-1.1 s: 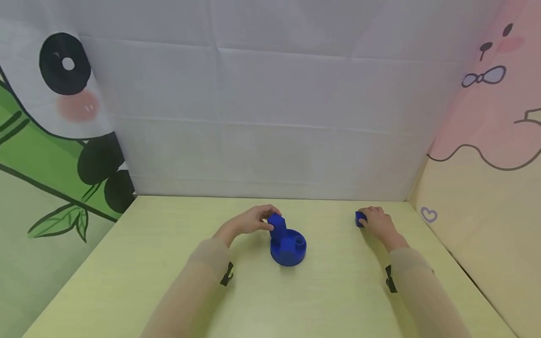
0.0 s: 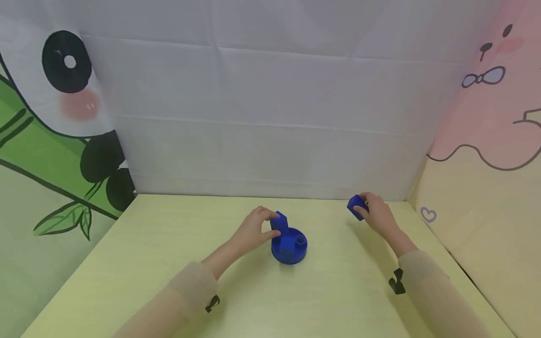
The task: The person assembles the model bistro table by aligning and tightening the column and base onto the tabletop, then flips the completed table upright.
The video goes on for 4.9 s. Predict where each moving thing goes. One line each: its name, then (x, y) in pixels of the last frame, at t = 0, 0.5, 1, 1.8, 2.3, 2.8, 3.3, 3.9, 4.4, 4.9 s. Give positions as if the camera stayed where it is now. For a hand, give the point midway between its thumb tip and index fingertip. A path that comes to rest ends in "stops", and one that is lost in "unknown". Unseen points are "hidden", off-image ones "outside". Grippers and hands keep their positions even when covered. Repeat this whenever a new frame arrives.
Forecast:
blue table leg: (280, 223) (281, 221) (281, 221) (281, 221) (290, 219) (294, 216) stops
blue table leg: (287, 245) (287, 244) (287, 243) (288, 241) (284, 238) (280, 232) stops
blue table leg: (358, 207) (350, 203) (334, 208) (312, 226) (311, 229) (311, 231) (313, 231) (311, 232) stops
left hand: (271, 225) (277, 236) (282, 237) (283, 239) (279, 235) (274, 229) stops
right hand: (350, 202) (346, 196) (333, 205) (310, 224) (306, 229) (306, 233) (304, 233) (296, 236) (294, 230) (299, 229)

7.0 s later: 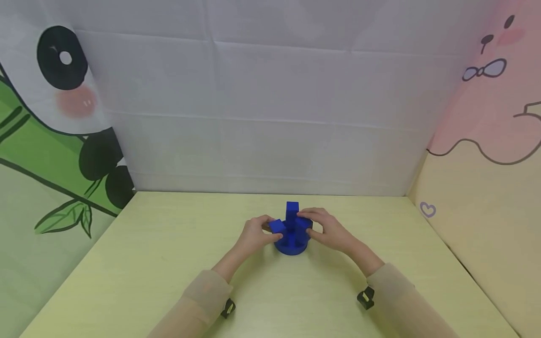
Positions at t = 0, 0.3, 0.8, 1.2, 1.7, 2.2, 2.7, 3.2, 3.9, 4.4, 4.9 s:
right hand: (294, 222) (296, 221) (300, 223) (300, 217) (302, 222) (304, 229) (301, 229) (302, 229) (295, 231) stops

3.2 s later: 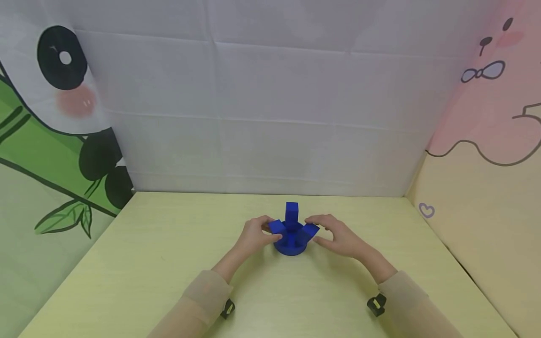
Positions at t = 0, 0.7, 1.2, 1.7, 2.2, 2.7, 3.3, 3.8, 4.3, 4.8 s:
blue table leg: (309, 232) (304, 231) (302, 231) (302, 232) (299, 229) (300, 224) (300, 223) (299, 224) (302, 224) (306, 224)
right hand: (302, 230) (294, 231) (292, 230) (295, 228) (291, 228) (292, 226) (292, 219) (290, 222) (291, 221) (295, 221)

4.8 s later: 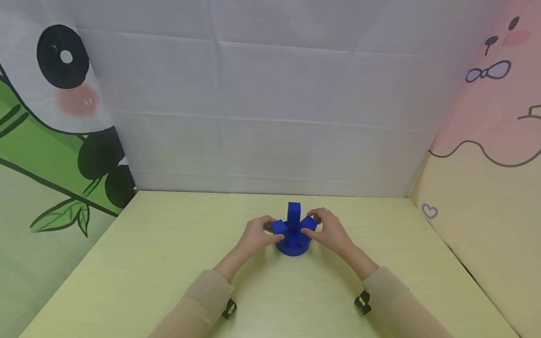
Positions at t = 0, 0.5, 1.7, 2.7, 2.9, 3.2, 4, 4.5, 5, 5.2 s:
round blue tabletop: (293, 241) (293, 241) (293, 241) (293, 241) (293, 241) (293, 241) (293, 227) (296, 231) (301, 227) (304, 224)
blue table leg: (279, 228) (279, 228) hidden (279, 229) (279, 228) (280, 226) (281, 208) (281, 208) (288, 202) (292, 198)
blue table leg: (308, 224) (308, 225) (310, 229) (310, 230) (310, 230) (310, 229) (308, 209) (309, 208) (317, 203) (319, 200)
right hand: (297, 222) (299, 222) (301, 230) (301, 231) (301, 231) (303, 228) (300, 229) (303, 229) (309, 224) (313, 221)

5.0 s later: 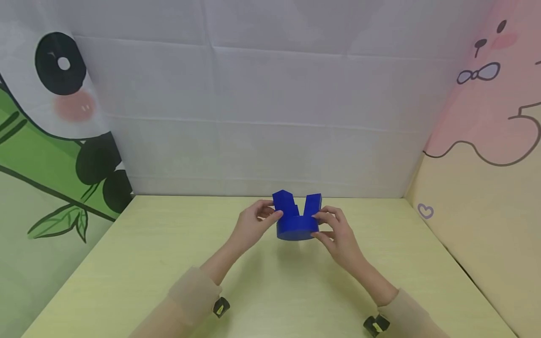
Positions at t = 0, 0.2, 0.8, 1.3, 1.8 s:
blue table leg: (296, 210) (294, 216) (287, 235) (282, 252) (279, 256)
blue table leg: (285, 204) (288, 200) (284, 207) (275, 209) hidden
left hand: (272, 208) (273, 218) (277, 238) (271, 228) (268, 227)
right hand: (306, 225) (309, 223) (307, 224) (297, 229) (293, 228)

